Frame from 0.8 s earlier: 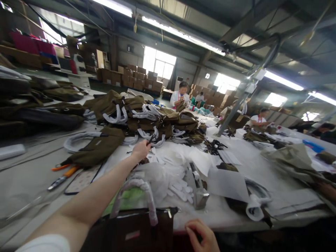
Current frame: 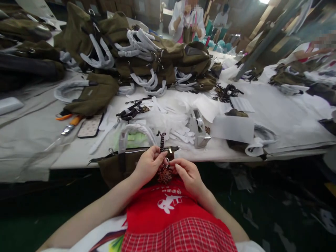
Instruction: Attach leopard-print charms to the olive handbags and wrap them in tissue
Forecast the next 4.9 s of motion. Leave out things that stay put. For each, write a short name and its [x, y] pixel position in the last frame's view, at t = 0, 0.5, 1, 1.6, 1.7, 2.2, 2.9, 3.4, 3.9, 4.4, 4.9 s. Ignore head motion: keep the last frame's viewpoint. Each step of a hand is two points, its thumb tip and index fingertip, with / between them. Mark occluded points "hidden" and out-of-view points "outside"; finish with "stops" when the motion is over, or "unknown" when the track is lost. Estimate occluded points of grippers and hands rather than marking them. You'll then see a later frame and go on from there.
olive handbag with wrapped handles: [129, 169] [129, 169] [129, 169] [129, 169] [129, 169] [129, 169] [129, 169] [129, 177] [132, 178] [132, 181] [138, 174]
leopard-print charm with braided cord: [164, 172] [174, 174] [175, 181] [183, 173] [181, 171] [181, 166] [169, 181] [158, 167] [156, 169] [157, 169] [151, 163]
left hand: [168, 152]/[163, 156] [174, 154]/[169, 156] [175, 171]/[177, 167] [176, 171]/[184, 170] [172, 171]/[182, 171] [178, 173]/[177, 175] [159, 160]/[165, 157] [148, 149]/[144, 152] [156, 149]/[153, 157] [151, 158]/[145, 162] [141, 145]/[144, 142]
right hand: [174, 167]/[169, 166] [178, 163]/[178, 165] [178, 167]/[177, 169] [183, 174]/[182, 166] [180, 177]/[181, 166] [179, 171]/[179, 175] [167, 166]/[168, 172] [157, 155]/[157, 159] [157, 154]/[156, 157] [154, 155]/[154, 161] [159, 162]/[159, 157]

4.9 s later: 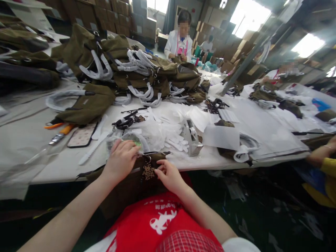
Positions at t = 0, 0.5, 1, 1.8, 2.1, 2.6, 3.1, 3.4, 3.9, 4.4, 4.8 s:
olive handbag with wrapped handles: [134, 184] [123, 180] stops
leopard-print charm with braided cord: [148, 171] [150, 171] [150, 171] [150, 171] [150, 171] [150, 171] [151, 171] [150, 173] [147, 178] stops
thin clear plastic tie: hidden hidden [193, 161] [204, 171] [184, 177] [154, 181] [155, 173] [156, 169] [153, 169] [153, 168] hidden
left hand: [138, 153]/[141, 151] [179, 174]/[180, 164] [180, 169]/[180, 156] [189, 183]/[199, 175] [169, 186]/[164, 193] [151, 180]/[151, 188] [150, 169]/[148, 172] [147, 169]/[145, 170] [147, 173]/[148, 169] stops
right hand: [155, 170]/[156, 165] [200, 163]/[197, 157] [199, 161]/[198, 161] [209, 171]/[208, 174] [202, 172]/[201, 173] [156, 184]/[155, 187] [154, 169]/[152, 172] [161, 167]/[159, 172] [160, 168]/[158, 172] [158, 168]/[156, 171] [157, 170]/[157, 174]

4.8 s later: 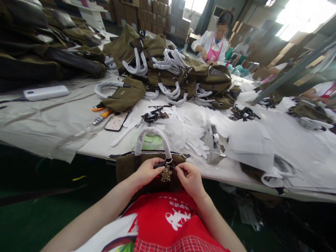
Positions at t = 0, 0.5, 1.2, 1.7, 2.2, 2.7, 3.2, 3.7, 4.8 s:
left hand: [167, 168]/[168, 165] [167, 169]/[167, 166] [163, 166]/[166, 164] [164, 167]/[167, 167] [166, 169]/[168, 170] [164, 171]/[167, 172] [164, 171]/[163, 175] [164, 166]/[165, 173] [165, 161]/[164, 161]
right hand: [178, 168]/[176, 172] [174, 170]/[171, 172] [172, 169]/[168, 173] [171, 168]/[169, 175] [173, 167]/[170, 171] [170, 169]/[167, 175] [168, 172]/[169, 180] [168, 170]/[169, 179] [171, 163]/[171, 172]

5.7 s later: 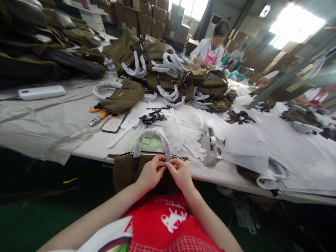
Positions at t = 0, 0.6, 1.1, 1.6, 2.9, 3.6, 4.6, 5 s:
left hand: [166, 167]/[166, 160] [167, 162]/[168, 163] [171, 169]/[170, 171] [170, 167]/[171, 173] [170, 166]/[169, 173] [168, 162]/[170, 164] [175, 171]/[170, 173] [174, 171]/[170, 169]
right hand: [167, 163]/[167, 165] [174, 163]/[174, 164] [179, 171]/[174, 171] [175, 164]/[173, 163] [173, 166]/[171, 166] [175, 164]/[172, 162] [163, 186]/[167, 179] [256, 154]/[268, 152]

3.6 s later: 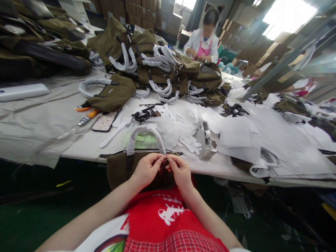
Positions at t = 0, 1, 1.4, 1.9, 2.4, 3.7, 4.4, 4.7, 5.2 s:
leopard-print charm with braided cord: [164, 170] [163, 171] [163, 170] [163, 173] [161, 172] [153, 176] [154, 170] stops
white tissue sheet: hidden [247, 137] [242, 137] [238, 134] [221, 163] [151, 200] [151, 193] [151, 194] [145, 197]
left hand: [163, 159]/[165, 160] [169, 167]/[166, 169] [168, 167]/[165, 166] [168, 167]/[165, 168] [167, 166]/[163, 167] [162, 166]/[159, 166] [157, 172]/[153, 171] [142, 165]/[141, 156] [153, 163]/[152, 160]
right hand: [170, 160]/[167, 158] [158, 182]/[163, 175] [250, 146]/[260, 143] [247, 136]/[248, 136] [237, 168]/[234, 162] [164, 165]/[162, 168] [158, 164]/[160, 161] stops

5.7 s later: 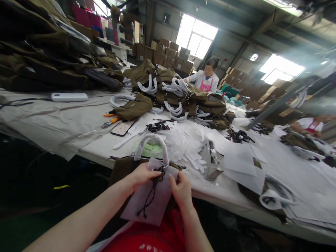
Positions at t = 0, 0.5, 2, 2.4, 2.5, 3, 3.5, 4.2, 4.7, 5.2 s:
leopard-print charm with braided cord: [157, 178] [152, 193] hidden [143, 206] [143, 207] [143, 209] hidden hidden hidden hidden
white tissue sheet: [150, 194] [148, 198] [147, 204] [141, 203] [142, 205] [143, 205] [148, 201] [152, 190] [153, 191] [152, 193]
piece of clear tape: hidden hidden hidden hidden hidden hidden hidden hidden [219, 161] [219, 179]
left hand: [163, 173]/[164, 170] [159, 177]/[163, 176] [163, 177]/[162, 167] [164, 172]/[163, 178] [164, 172]/[163, 178] [165, 176]/[163, 176] [165, 185]/[164, 175] [164, 175]/[162, 175] [164, 175]/[163, 175] unknown
right hand: [169, 176]/[173, 182] [165, 170]/[161, 174] [164, 172]/[166, 181] [163, 172]/[166, 180] [164, 172]/[167, 176] [163, 173]/[164, 174] [166, 170]/[165, 173] [199, 163]/[200, 166] [222, 163]/[220, 166] [222, 175]/[221, 179]

